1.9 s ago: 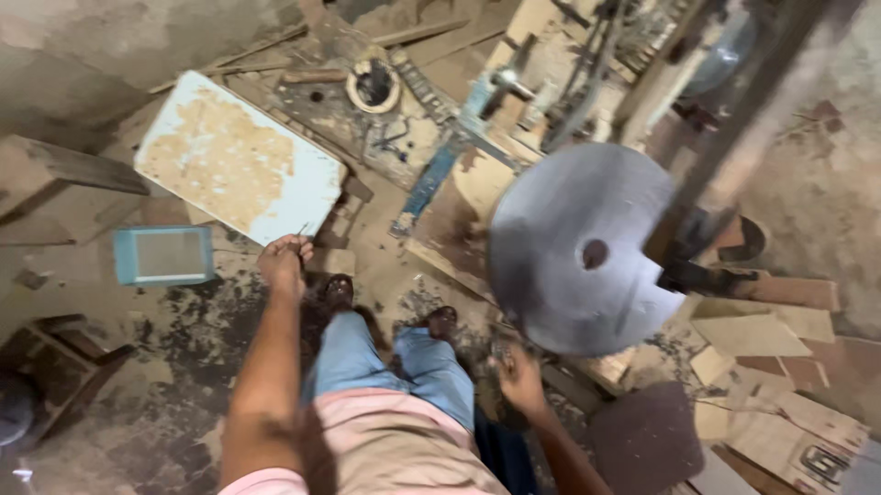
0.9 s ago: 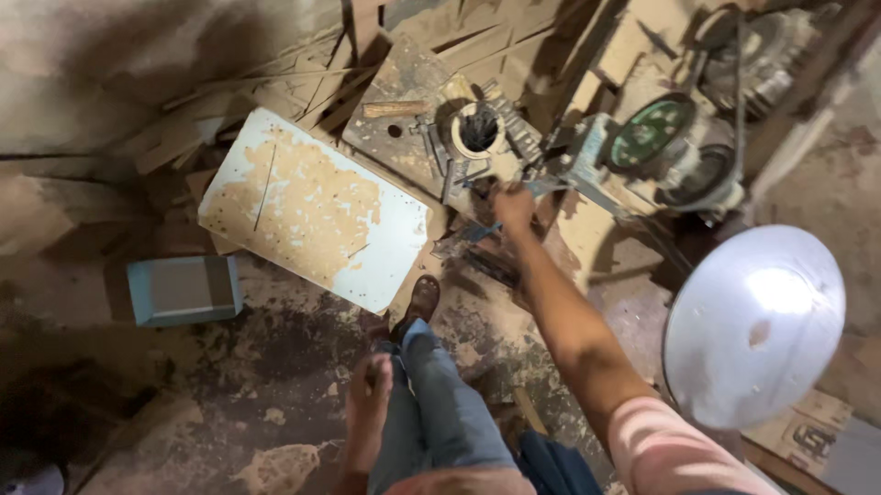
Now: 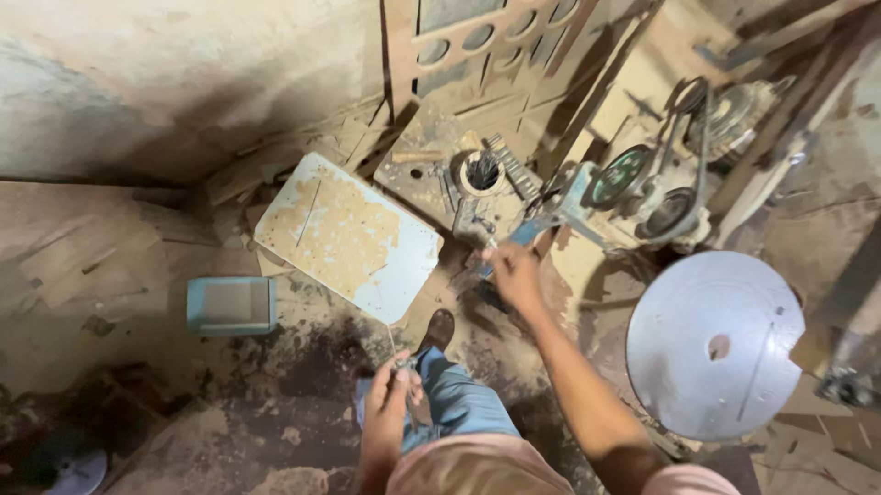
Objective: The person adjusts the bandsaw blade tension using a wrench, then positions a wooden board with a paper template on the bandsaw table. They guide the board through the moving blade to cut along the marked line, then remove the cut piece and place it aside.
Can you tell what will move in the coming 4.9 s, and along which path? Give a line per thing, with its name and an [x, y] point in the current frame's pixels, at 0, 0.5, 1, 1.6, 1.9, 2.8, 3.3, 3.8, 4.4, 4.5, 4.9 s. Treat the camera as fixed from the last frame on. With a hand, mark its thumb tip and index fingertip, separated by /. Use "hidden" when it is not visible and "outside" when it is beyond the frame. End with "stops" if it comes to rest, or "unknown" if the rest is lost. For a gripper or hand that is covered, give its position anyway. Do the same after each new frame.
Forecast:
metal blade clamp with rod: [405, 368] [376, 366] [353, 393] [332, 433] [326, 410] [343, 367] [320, 374] [304, 395] [288, 433] [287, 414] [380, 375]
L-shaped hex wrench: [490, 242] [402, 360] [389, 372] [374, 386] [367, 393] [363, 337] [353, 331] [429, 266] [444, 327] [482, 363] [760, 407]
broken saw blade piece: [392, 340] [365, 341] [339, 343] hidden hidden [364, 297] [365, 303] [422, 222] [397, 250] [394, 254] [382, 267]
left hand: [404, 364]/[411, 348] [387, 357]/[397, 356] [370, 369]/[371, 384] [316, 430]/[323, 422] [343, 418]/[329, 395] [334, 395]/[346, 391] [305, 405]/[318, 404] [295, 420]/[296, 399] [278, 451]/[286, 448] [268, 442]/[282, 450] [364, 396]/[375, 394]
right hand: [489, 244]/[490, 253] [412, 349]/[412, 370] [379, 380]/[373, 396] [310, 443]/[329, 446] [353, 387]/[357, 401] [360, 342]/[353, 358] [339, 347]/[345, 342] [389, 270]/[392, 271] [428, 308]/[427, 314] [468, 354]/[463, 354] [747, 385]/[753, 394]

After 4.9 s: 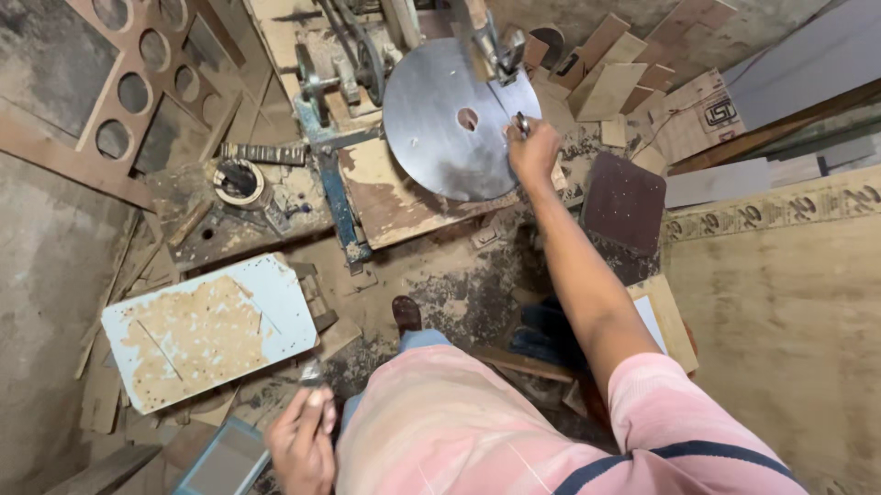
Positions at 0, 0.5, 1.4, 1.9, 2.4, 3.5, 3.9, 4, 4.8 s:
metal blade clamp with rod: [311, 375] [380, 289] [374, 301] [361, 299] [358, 300] [346, 344] [360, 380] [364, 390] [309, 397]
L-shaped hex wrench: [522, 124] [528, 188] [408, 250] [386, 255] [373, 258] [367, 311] [373, 333] [379, 344] [320, 407]
long thin saw blade: [502, 107] [475, 139] [403, 222] [371, 232] [359, 239] [327, 290] [407, 296] [392, 301] [250, 343]
left hand: [314, 398]/[324, 388] [384, 308]/[387, 296] [375, 324]/[371, 302] [365, 322]/[359, 301] [361, 322]/[354, 300] [348, 363]/[362, 365] [350, 401]/[354, 382] [352, 410]/[357, 394] [275, 407]/[318, 385]
right hand: [503, 120]/[512, 121] [506, 183]/[505, 185] [386, 263]/[391, 261] [362, 278]/[366, 279] [350, 287]/[353, 276] [355, 338]/[344, 321] [379, 346]/[381, 352] [385, 352]/[384, 365] [341, 424]/[346, 391]

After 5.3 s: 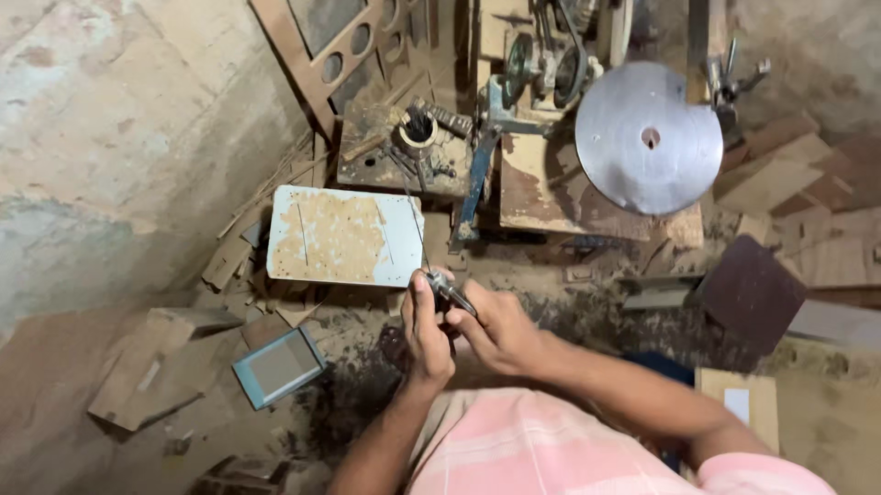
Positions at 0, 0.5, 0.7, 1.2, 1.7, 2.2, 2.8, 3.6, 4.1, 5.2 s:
metal blade clamp with rod: [436, 286] [448, 285] [443, 282] [457, 280] [463, 282] [579, 213] [625, 181] [617, 180] hidden [393, 327]
L-shaped hex wrench: [460, 298] [469, 298] [464, 290] [470, 299] [483, 316] [574, 257] [633, 240] [642, 233] hidden [345, 232]
long thin saw blade: [417, 230] [438, 231] [436, 236] [461, 230] [484, 231] [573, 183] [582, 174] [592, 165] hidden hidden
left hand: [414, 286]/[448, 285] [432, 283]/[457, 282] [434, 284]/[452, 287] [436, 265]/[461, 276] [475, 285]/[473, 292] [599, 193]/[581, 215] [641, 155]/[644, 180] [616, 158]/[630, 183] [549, 181]/[561, 202] [369, 302]/[373, 302]
right hand: [455, 313]/[468, 314] [478, 310]/[480, 331] [481, 291]/[478, 318] [471, 317]/[498, 305] [483, 314]/[495, 299] [597, 273]/[580, 229] [667, 224]/[634, 192] [650, 222]/[629, 205] [616, 236]/[608, 226] [355, 252]/[360, 236]

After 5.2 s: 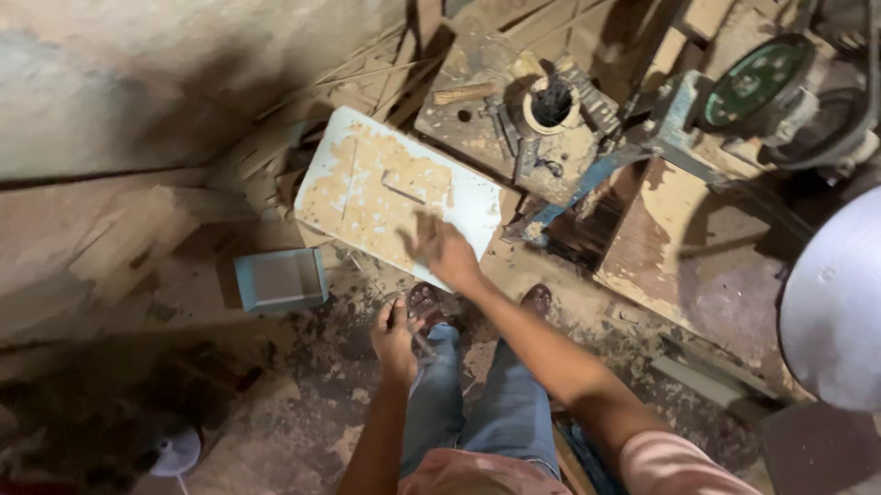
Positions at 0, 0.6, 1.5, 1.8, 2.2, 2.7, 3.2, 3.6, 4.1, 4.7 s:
metal blade clamp with rod: [416, 336] [622, 391] hidden hidden hidden [835, 314] [872, 323] [845, 317] stops
long thin saw blade: hidden hidden hidden [784, 275] outside outside hidden hidden hidden outside
left hand: [399, 296]/[404, 292] [447, 218]/[444, 221] [565, 338]/[562, 330] [605, 309]/[600, 302] [602, 297]/[598, 290] [631, 299]/[636, 288] [731, 279]/[734, 270] [766, 265]/[770, 256] [780, 277]/[780, 269] [780, 282]/[780, 277]
right hand: [406, 238]/[420, 215] [614, 373]/[609, 364] [717, 317]/[740, 304] [733, 315]/[753, 299] [773, 324]/[797, 310] [838, 331]/[876, 324] [849, 320]/outside [826, 317]/[862, 315] stops

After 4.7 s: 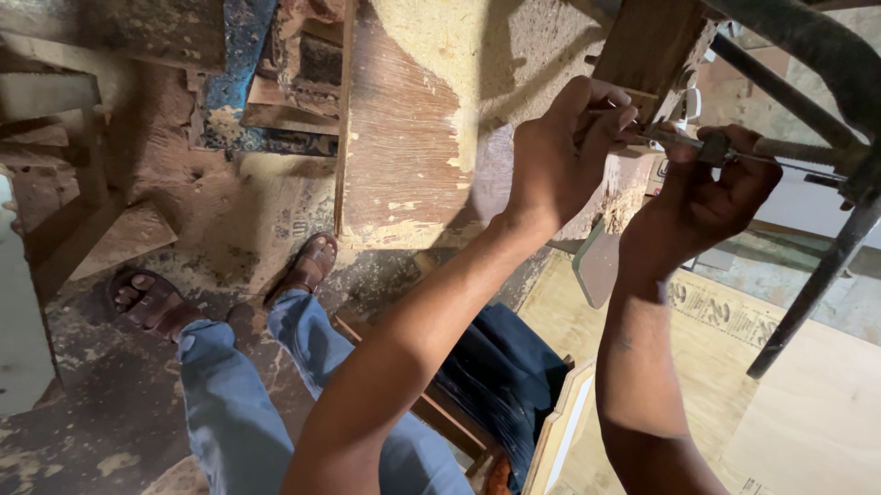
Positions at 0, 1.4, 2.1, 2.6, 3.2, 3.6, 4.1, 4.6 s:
metal blade clamp with rod: [713, 148] [667, 126] hidden hidden hidden hidden hidden hidden
long thin saw blade: [787, 165] [871, 149] hidden hidden hidden hidden hidden hidden
left hand: [623, 112]/[620, 101] [575, 172]/[557, 111] outside/[476, 449] [761, 161]/[847, 52] [764, 160]/[797, 114] [783, 166]/[834, 134] [784, 171]/[824, 143] [804, 153]/[836, 131]
right hand: [686, 143]/[723, 141] [600, 248]/[645, 214] outside outside outside outside outside outside

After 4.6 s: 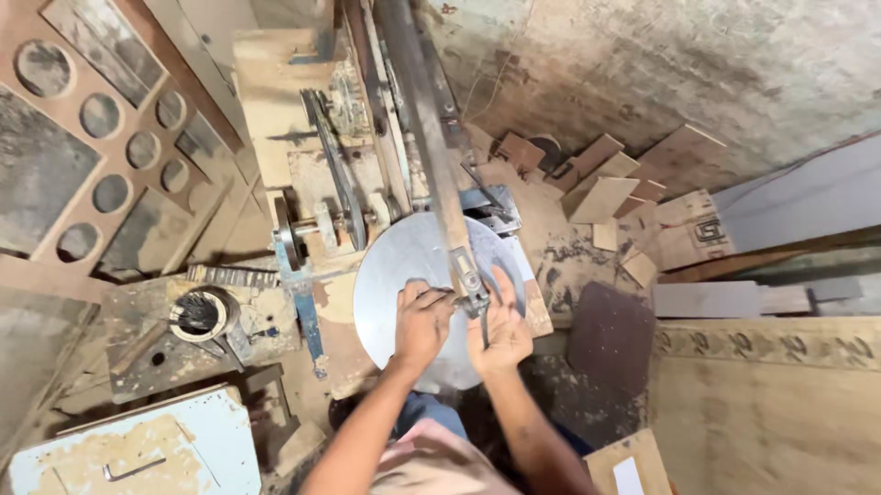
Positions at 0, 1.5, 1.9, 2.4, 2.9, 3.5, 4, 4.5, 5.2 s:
wooden board with white paper template: [628, 472] [628, 472] [628, 472] [628, 472] outside outside [444, 418] [422, 431] [415, 450]
left hand: [453, 307]/[458, 295] [368, 484]/[371, 468] outside/[450, 490] outside outside outside outside/[366, 481] outside outside
right hand: [527, 314]/[501, 276] outside outside outside outside outside outside/[498, 487] outside [495, 296]/[500, 254]

